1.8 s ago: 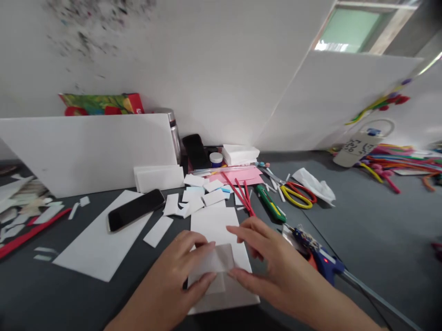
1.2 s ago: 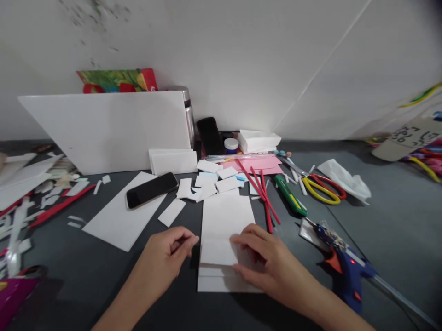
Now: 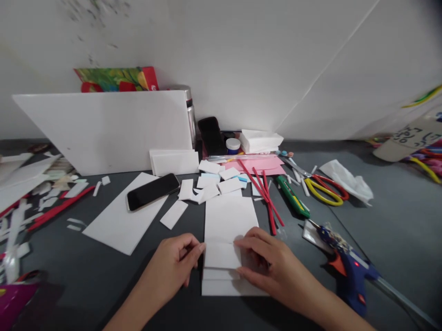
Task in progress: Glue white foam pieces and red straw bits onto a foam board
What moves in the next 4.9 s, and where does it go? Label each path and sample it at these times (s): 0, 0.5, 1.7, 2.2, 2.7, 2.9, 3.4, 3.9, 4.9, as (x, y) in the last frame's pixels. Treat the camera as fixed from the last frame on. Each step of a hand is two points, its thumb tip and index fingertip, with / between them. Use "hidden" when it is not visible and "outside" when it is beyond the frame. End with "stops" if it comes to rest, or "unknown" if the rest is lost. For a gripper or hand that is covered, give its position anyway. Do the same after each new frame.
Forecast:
left hand: (206, 243)/(197, 262) (206, 246)/(197, 265) (205, 249)/(198, 265) (204, 250)/(198, 264) (205, 250)/(198, 265) (204, 250)/(198, 264) (204, 249)/(198, 264) (205, 248)/(199, 263) (204, 263)/(201, 265)
right hand: (242, 270)/(233, 251) (240, 269)/(231, 249) (239, 270)/(232, 251) (238, 269)/(231, 250) (238, 268)/(230, 248) (238, 269)/(231, 249) (237, 267)/(230, 248) (242, 268)/(230, 242) (242, 268)/(230, 248)

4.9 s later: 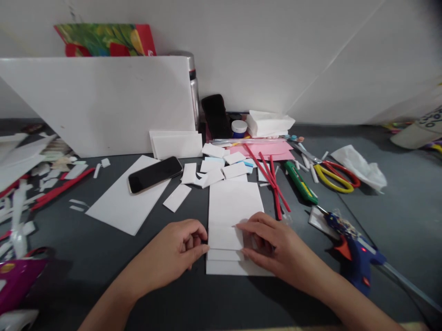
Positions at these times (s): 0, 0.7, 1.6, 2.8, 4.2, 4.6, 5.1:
left hand: (210, 245)/(206, 246) (210, 244)/(207, 247) (210, 239)/(206, 246) (211, 242)/(207, 247) (201, 248)/(230, 239) (201, 246)/(228, 234) (200, 233)/(212, 207)
right hand: (247, 250)/(236, 231) (247, 249)/(236, 232) (248, 249)/(236, 230) (246, 248)/(235, 230) (264, 247)/(233, 242) (261, 251)/(232, 243) (260, 256)/(227, 247)

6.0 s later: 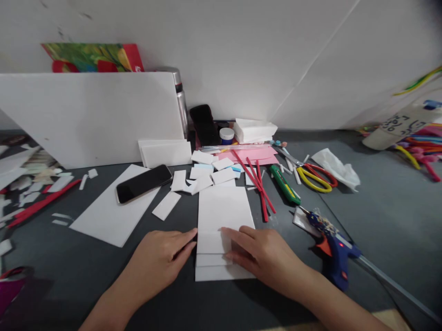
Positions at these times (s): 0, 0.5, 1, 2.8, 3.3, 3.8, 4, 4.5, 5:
white foam rectangle with black markings: (202, 184) (202, 184) (202, 184) (202, 184) (202, 184) (205, 178) (211, 171) (215, 199) (213, 197)
blue hot glue gun: (334, 245) (334, 245) (334, 245) (334, 245) (334, 245) (345, 244) (364, 248) (361, 203) (291, 210)
left hand: (192, 244)/(199, 232) (189, 243)/(187, 251) (192, 252)/(193, 260) (188, 258)/(216, 242) (194, 197)/(197, 189) (207, 184)/(205, 173) (209, 175)/(209, 171) (209, 191)/(226, 192) (205, 192)/(223, 191)
right hand: (230, 254)/(222, 232) (235, 253)/(225, 226) (232, 254)/(225, 231) (240, 258)/(215, 249) unknown

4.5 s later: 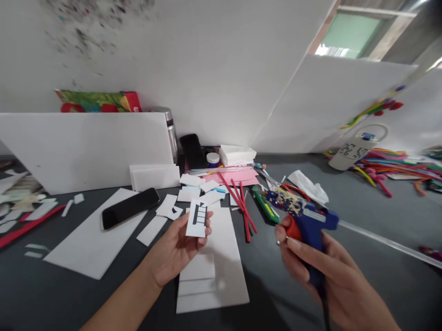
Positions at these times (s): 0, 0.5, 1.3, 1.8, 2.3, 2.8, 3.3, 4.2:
white foam rectangle with black markings: (198, 220) (195, 218) (199, 224) (201, 230) (200, 230) (197, 227) (196, 224) (190, 219)
blue hot glue gun: (306, 218) (257, 225) (253, 238) (256, 240) (252, 242) (244, 246) (240, 248) (233, 253)
left hand: (191, 212)/(208, 212) (188, 212)/(205, 212) (191, 222)/(203, 229) (194, 229)/(207, 232) (192, 229)/(205, 229) (189, 227)/(199, 228) (187, 226)/(194, 219) (182, 219)/(194, 215)
right hand: (287, 236)/(279, 230) (239, 234)/(238, 244) (230, 246)/(230, 255) (229, 248)/(230, 257) (227, 249)/(229, 256) (223, 255)/(227, 263) (220, 256)/(222, 259) (215, 266)/(218, 268)

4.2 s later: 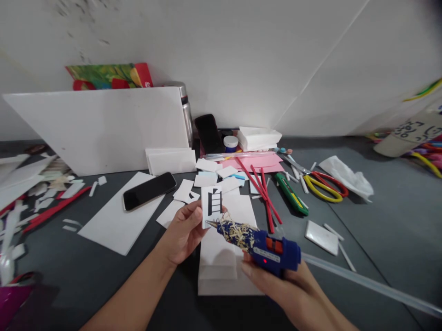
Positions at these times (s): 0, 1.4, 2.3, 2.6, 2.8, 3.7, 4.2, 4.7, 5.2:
white foam rectangle with black markings: (212, 208) (221, 219) (219, 217) (217, 214) (216, 213) (213, 209) (210, 207) (209, 206) (207, 203)
blue hot glue gun: (263, 249) (287, 238) (280, 241) (278, 242) (276, 243) (270, 245) (266, 246) (265, 247) (262, 247)
left hand: (204, 208)/(215, 204) (212, 220)/(225, 214) (210, 218)/(220, 209) (208, 216)/(217, 208) (207, 216)/(214, 207) (204, 212)/(212, 207) (202, 209)/(211, 205) (200, 207)/(212, 204) (199, 205)/(208, 202)
right hand: (242, 261)/(243, 261) (256, 242)/(259, 252) (252, 244)/(259, 260) (250, 248)/(257, 263) (250, 248)/(257, 264) (246, 253)/(254, 266) (244, 253)/(247, 262) (243, 255)/(245, 262) (242, 258)/(245, 269)

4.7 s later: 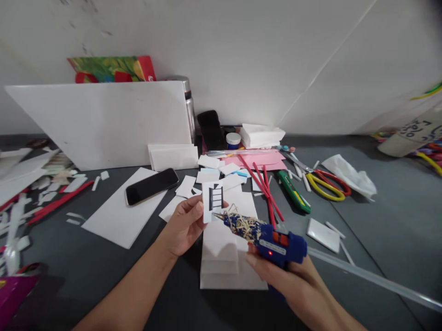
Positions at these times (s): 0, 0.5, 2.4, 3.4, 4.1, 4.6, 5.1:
white foam rectangle with black markings: (213, 201) (210, 199) (226, 210) (227, 235) (220, 240) stops
blue hot glue gun: (269, 243) (266, 243) (344, 255) stops
left hand: (204, 202)/(216, 200) (203, 200)/(211, 198) (217, 211)/(228, 205) (195, 223)/(201, 224) (203, 231)/(197, 247) stops

